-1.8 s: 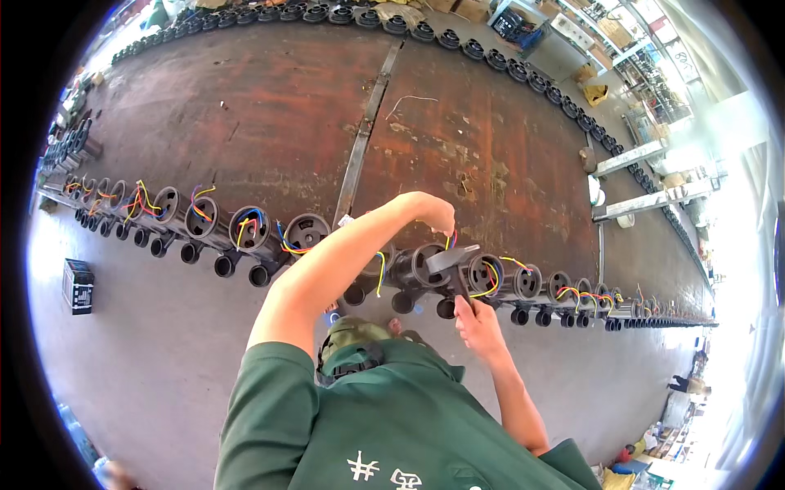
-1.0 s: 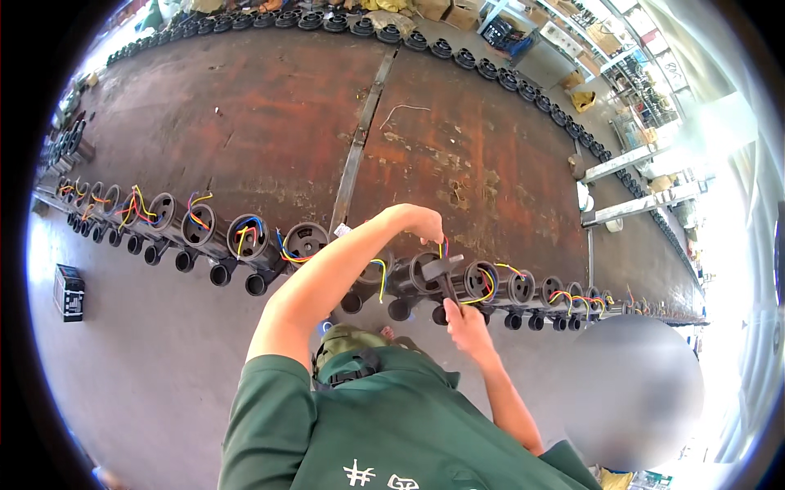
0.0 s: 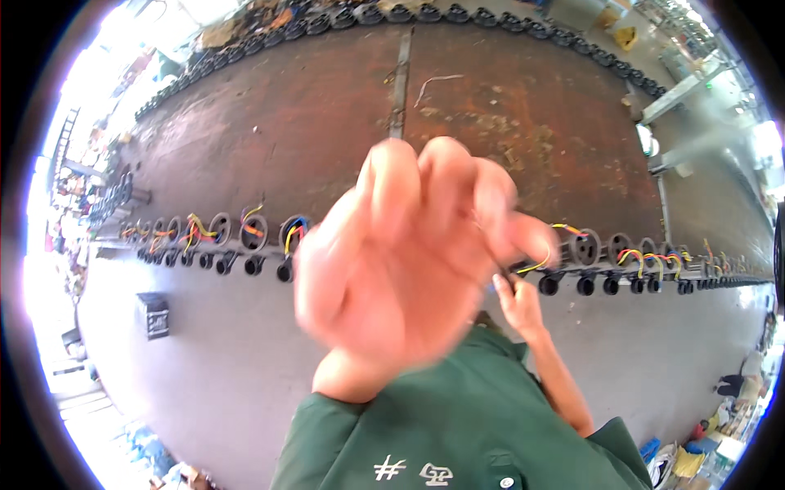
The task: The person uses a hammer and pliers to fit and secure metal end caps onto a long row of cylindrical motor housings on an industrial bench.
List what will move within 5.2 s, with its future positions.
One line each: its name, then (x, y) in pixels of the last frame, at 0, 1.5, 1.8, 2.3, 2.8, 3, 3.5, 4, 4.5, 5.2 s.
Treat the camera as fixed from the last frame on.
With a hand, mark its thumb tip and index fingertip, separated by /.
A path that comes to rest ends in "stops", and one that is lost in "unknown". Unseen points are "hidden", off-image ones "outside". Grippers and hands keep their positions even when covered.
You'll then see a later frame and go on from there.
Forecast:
steel hammer with dark handle: (504, 272) (483, 253) (517, 249) (607, 257) (589, 274) (588, 267) (561, 251) (577, 250) (581, 242) (561, 250)
colored motor wire bundle: (541, 251) (541, 251) (541, 251) (543, 255) (534, 262) (536, 220) (537, 209) (541, 209) stops
left hand: (343, 193)/(411, 202) (530, 415)/(569, 387) (554, 402)/(583, 376) (536, 244)/(558, 240) (537, 254)/(543, 257) (552, 227)/(551, 227) (547, 201)/(543, 208) (550, 198)/(548, 206) stops
right hand: (497, 278)/(501, 286) (488, 273)/(490, 288) (517, 281)/(518, 303) (594, 280)/(586, 299) (578, 298)/(569, 314) (577, 295)/(567, 309) (559, 280)/(554, 300) (573, 279)/(565, 300) (576, 275)/(565, 295) (562, 276)/(557, 299)

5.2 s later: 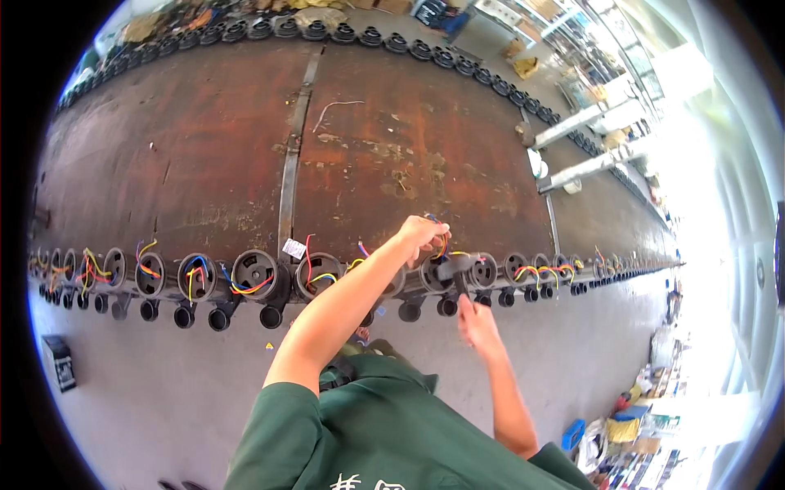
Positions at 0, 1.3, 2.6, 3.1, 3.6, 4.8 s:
steel hammer with dark handle: (459, 274) (525, 254) (514, 261) (510, 270) (493, 274) (529, 268)
colored motor wire bundle: (439, 238) (441, 279) stops
left hand: (448, 227)/(447, 236) (482, 262)/(466, 247) (467, 243)/(458, 243) (468, 248)/(461, 245) (467, 246)/(459, 244) (472, 264)/(473, 248)
right hand: (462, 298)/(460, 320) (525, 281)/(524, 294) (519, 284)/(514, 302) (510, 292)/(504, 308) (494, 294)/(496, 311) (542, 289)/(534, 302)

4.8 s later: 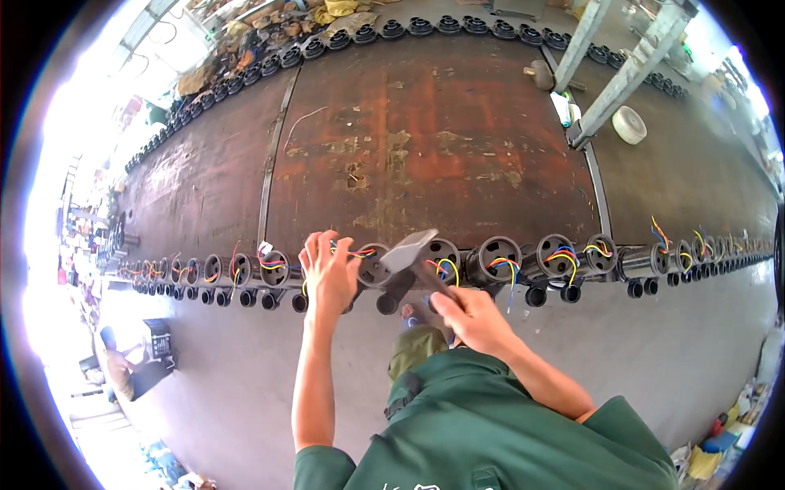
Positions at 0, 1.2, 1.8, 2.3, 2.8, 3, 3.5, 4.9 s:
steel hammer with dark handle: (420, 265) (473, 249) (463, 257) (462, 256) (463, 249) (488, 248) (481, 237) (472, 258)
colored motor wire bundle: (443, 268) (436, 276) (444, 282) (452, 281) (454, 279) (456, 280) (459, 278) (464, 282)
left hand: (357, 259)/(349, 242) (443, 292)/(425, 280) (456, 308)/(451, 290) (458, 314)/(456, 287) (459, 311)/(458, 287) (461, 312)/(461, 290) stops
right hand: (436, 298)/(441, 316) (482, 285)/(495, 303) (473, 284)/(484, 300) (477, 282)/(487, 304) (481, 279)/(491, 302) (489, 278)/(497, 301) (488, 267)/(493, 297) (469, 286)/(488, 296)

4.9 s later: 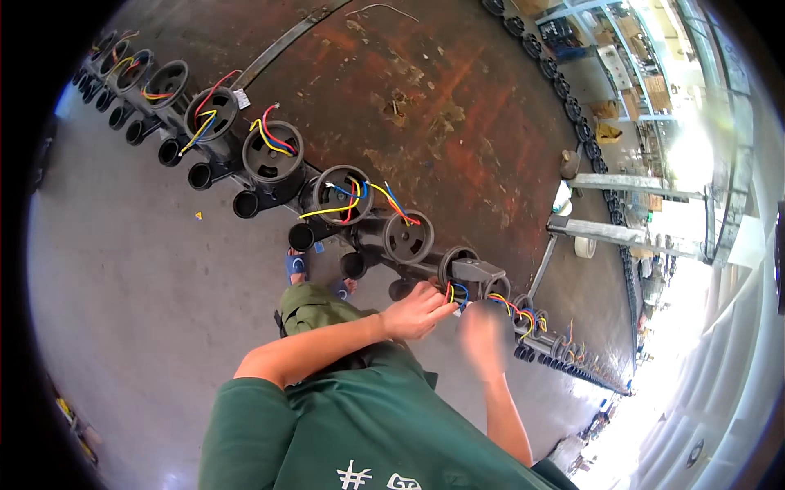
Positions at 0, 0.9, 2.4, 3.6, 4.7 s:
steel hammer with dark handle: (477, 279) (503, 285) (520, 284) (480, 290) (437, 266)
left hand: (433, 316)/(456, 301) (434, 318)/(455, 306) (441, 282)/(419, 298) (439, 280)/(417, 296) (403, 250)/(402, 260)
right hand: (466, 303)/(466, 315) (482, 311)/(476, 324) (510, 309)/(492, 332) (472, 313)/(465, 331) (424, 298)/(417, 305)

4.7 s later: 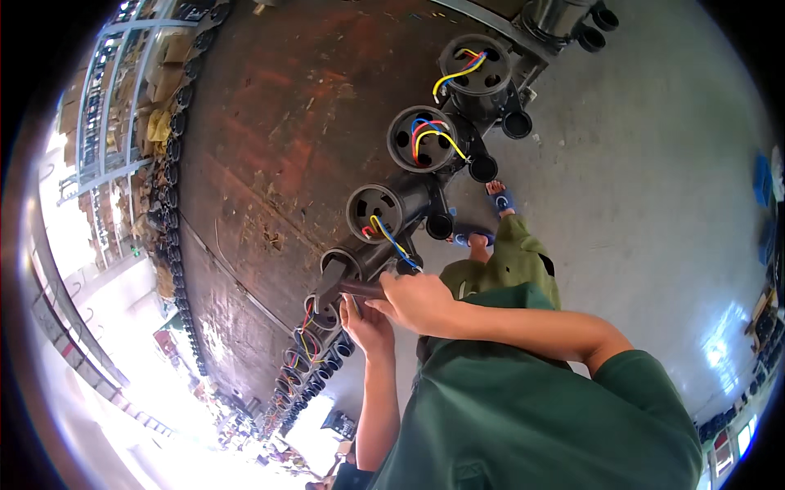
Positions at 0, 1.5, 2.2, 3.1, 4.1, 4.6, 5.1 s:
steel hammer with dark handle: (345, 287) (353, 246) (375, 237) (354, 271) (415, 165) (394, 181) (377, 173)
colored motor wire bundle: hidden (383, 251) (387, 253) (365, 278) (352, 300) stops
colored motor wire bundle: (385, 235) (385, 235) (385, 235) (385, 235) (383, 230) (405, 210) (414, 198)
left hand: (346, 294)/(353, 298) (368, 263)/(388, 285) (367, 263)/(387, 276) (348, 286)/(367, 300) (389, 234)/(404, 236) (442, 217)/(441, 229) (445, 209)/(435, 210)
right hand: (375, 303)/(397, 290) (377, 262)/(411, 265) (392, 257)/(424, 259) (385, 292)/(417, 288) (460, 199)/(491, 203) (432, 203)/(462, 197) (423, 190)/(456, 192)

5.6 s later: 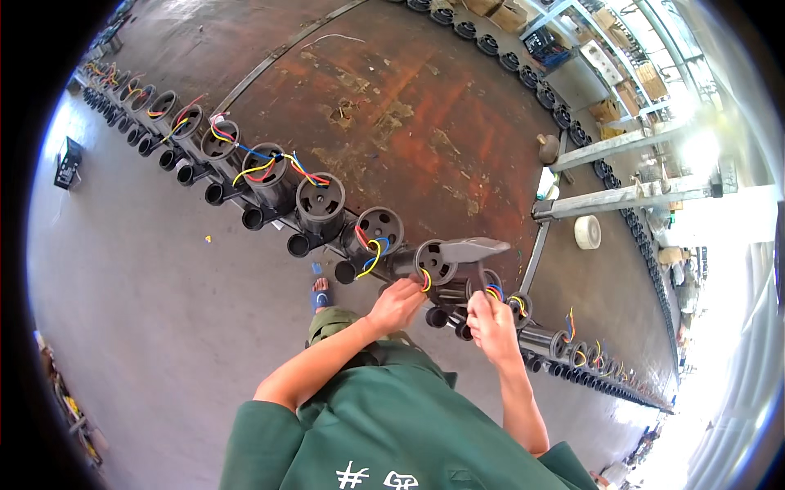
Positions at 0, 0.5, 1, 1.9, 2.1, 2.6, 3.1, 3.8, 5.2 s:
steel hammer with dark handle: (475, 262) (481, 260) (478, 262) (441, 266) (490, 287) (518, 312) (499, 292) (490, 301) (508, 301)
colored motor wire bundle: (424, 279) (425, 278) (421, 280) (397, 262) (430, 281) stops
colored motor wire bundle: (493, 293) (493, 293) (493, 293) (493, 293) (493, 293) (474, 286) (466, 306) (466, 306) (461, 299)
left hand: (423, 302)/(424, 297) (424, 302)/(424, 298) (421, 302)/(423, 296) (408, 298)/(413, 293) (443, 302)/(454, 290) (475, 284)/(481, 279) (453, 329)/(464, 324) (459, 333)/(461, 329) (466, 311)/(454, 321)
right hand: (476, 296)/(470, 318) (481, 291)/(474, 314) (471, 295)/(463, 315) (437, 297)/(431, 311) (484, 321)/(469, 328) (504, 338)/(489, 350) (489, 320)/(482, 335) (483, 324)/(481, 339) (498, 326)/(489, 341)

